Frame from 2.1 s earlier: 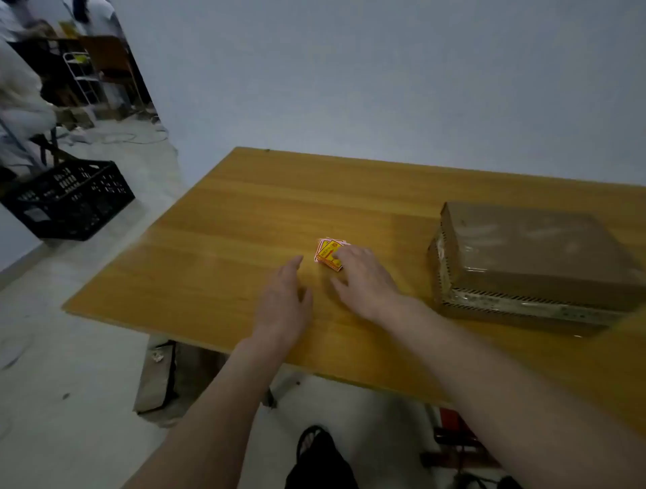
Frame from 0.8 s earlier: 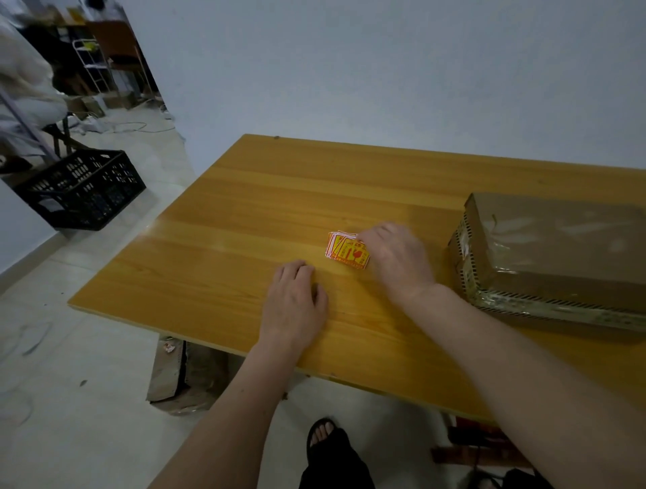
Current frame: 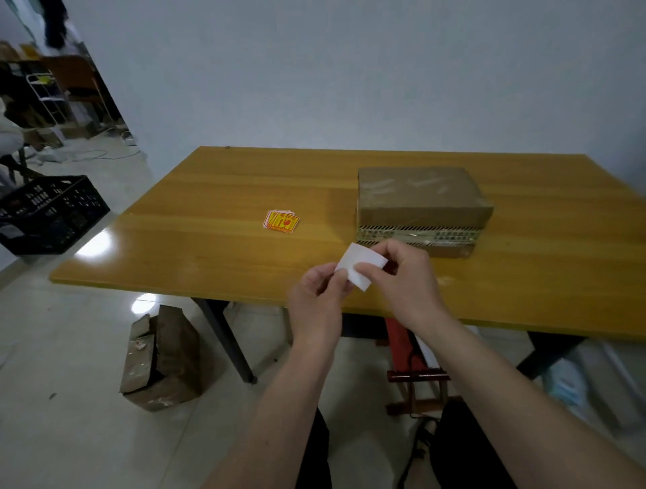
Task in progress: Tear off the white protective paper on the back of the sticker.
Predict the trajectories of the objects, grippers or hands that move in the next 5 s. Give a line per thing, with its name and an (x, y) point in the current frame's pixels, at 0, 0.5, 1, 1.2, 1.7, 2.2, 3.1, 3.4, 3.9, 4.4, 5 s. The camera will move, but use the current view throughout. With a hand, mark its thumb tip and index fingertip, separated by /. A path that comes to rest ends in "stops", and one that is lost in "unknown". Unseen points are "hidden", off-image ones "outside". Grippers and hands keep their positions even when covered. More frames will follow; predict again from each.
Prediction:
yellow and red fragile sticker: (360, 265) (389, 275) (360, 273) (357, 272) (368, 272) (363, 270) (368, 281) (364, 281) stops
left hand: (343, 271)/(346, 266) (379, 283)/(390, 276) (371, 282)/(355, 242) (362, 280)/(321, 238) (372, 286)/(324, 241) (376, 295)/(377, 266) (366, 289)/(365, 288) (361, 292)/(361, 292) stops
right hand: (355, 264)/(362, 265) (400, 266)/(388, 255) (375, 282)/(377, 257) (372, 283)/(366, 280) (378, 278)/(378, 280) (384, 268)/(377, 283) (375, 281)/(369, 290) (376, 275)/(368, 290) (371, 285)/(366, 295) stops

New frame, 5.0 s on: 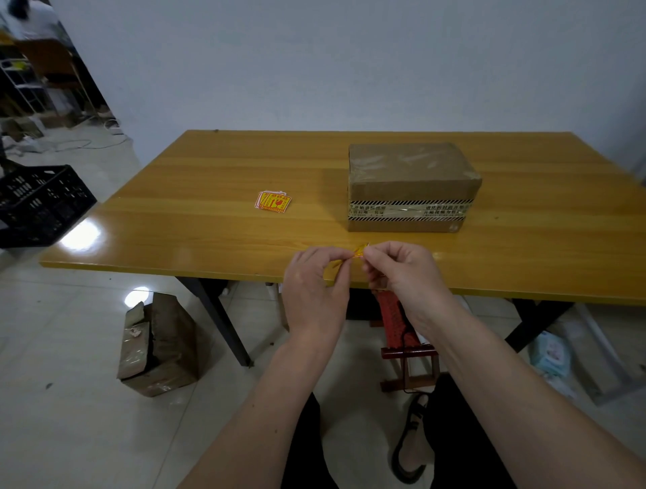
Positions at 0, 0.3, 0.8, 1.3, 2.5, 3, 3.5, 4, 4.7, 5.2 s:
yellow and red fragile sticker: (356, 253) (360, 248) (357, 255) (351, 256) (348, 261) (348, 264) (343, 263) (350, 263) (343, 260) (342, 258)
left hand: (351, 260)/(353, 256) (347, 259)/(349, 252) (349, 266)/(350, 254) (341, 261)/(346, 257) (343, 265)/(346, 258) (345, 268)/(349, 260) (339, 269)/(342, 262) (337, 269)/(339, 261) (337, 265)/(340, 259) (335, 263)/(342, 256)
right hand: (364, 250)/(359, 262) (374, 246)/(369, 255) (357, 251)/(360, 266) (353, 256)/(357, 266) (351, 268)/(347, 266) (352, 265)/(350, 272) (357, 261)/(353, 263) (350, 257)/(352, 274) (344, 265)/(344, 270) (345, 269)/(343, 267)

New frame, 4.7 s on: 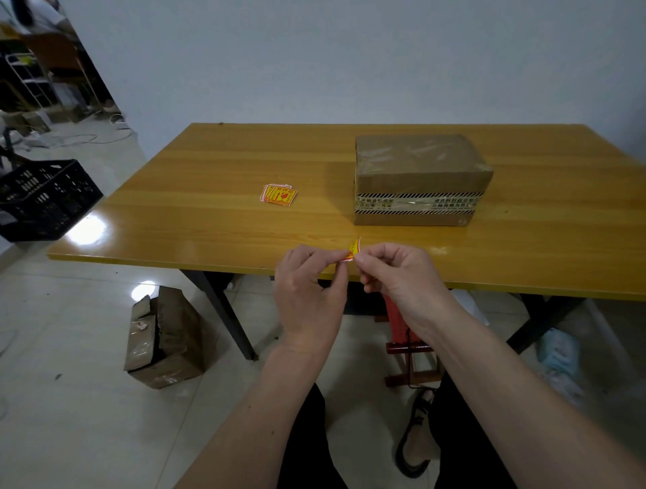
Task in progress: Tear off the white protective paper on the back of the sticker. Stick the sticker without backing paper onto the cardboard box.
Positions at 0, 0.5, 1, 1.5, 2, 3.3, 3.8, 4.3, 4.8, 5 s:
yellow and red fragile sticker: (351, 253) (350, 251) (347, 252) (349, 254) (365, 252) (343, 252) (300, 232) (296, 216) (325, 215) (341, 217)
white backing paper: hidden hidden hidden hidden hidden (369, 252) (366, 231) (328, 236) stops
left hand: (344, 258)/(348, 252) (343, 256)/(350, 250) (342, 262)/(349, 252) (344, 262)/(349, 253) (358, 259)/(361, 255) (329, 254)/(329, 254) (287, 240)/(285, 239) (278, 226)/(276, 227) (310, 226)/(308, 231) (326, 231)/(323, 234)
right hand: (352, 258)/(352, 264) (353, 263)/(351, 260) (354, 262)/(355, 261) (356, 258)/(355, 262) (364, 259)/(362, 271) (383, 262)/(381, 265) (373, 250)/(372, 253) (334, 234)/(334, 238) (351, 234)/(347, 232) (365, 236)/(359, 234)

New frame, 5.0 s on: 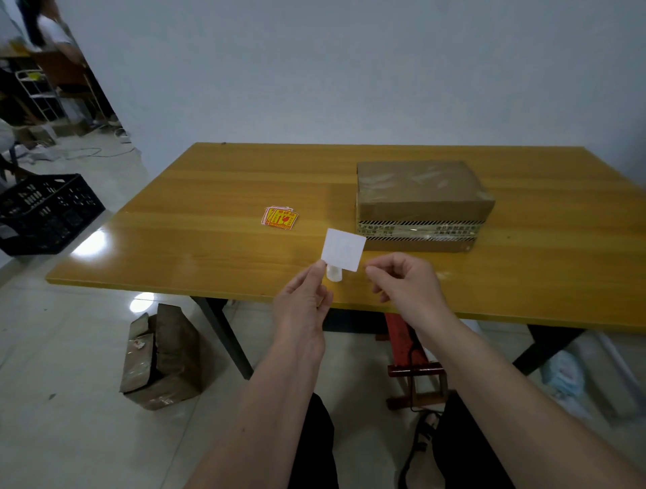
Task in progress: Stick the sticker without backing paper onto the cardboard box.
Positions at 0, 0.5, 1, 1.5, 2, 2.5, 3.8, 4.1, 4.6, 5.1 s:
yellow and red fragile sticker: (343, 249) (357, 259) (357, 277) (362, 290) (363, 279) (367, 273) (362, 265) (386, 230) (442, 162) (451, 185)
left hand: (327, 263)/(325, 265) (341, 273)/(338, 275) (337, 269)/(340, 268) (355, 279)/(351, 279) (376, 289)/(372, 281) (375, 295)/(367, 279) (358, 274)/(358, 269) (377, 235)/(378, 235) (418, 167)/(414, 150) (433, 185)/(436, 179)
right hand: (367, 268)/(361, 267) (377, 264)/(380, 260) (372, 270)/(380, 256) (364, 280)/(367, 282) (374, 277)/(378, 286) (366, 279)/(368, 287) (379, 265)/(378, 272) (400, 231)/(402, 242) (457, 157)/(455, 170) (462, 172)/(462, 182)

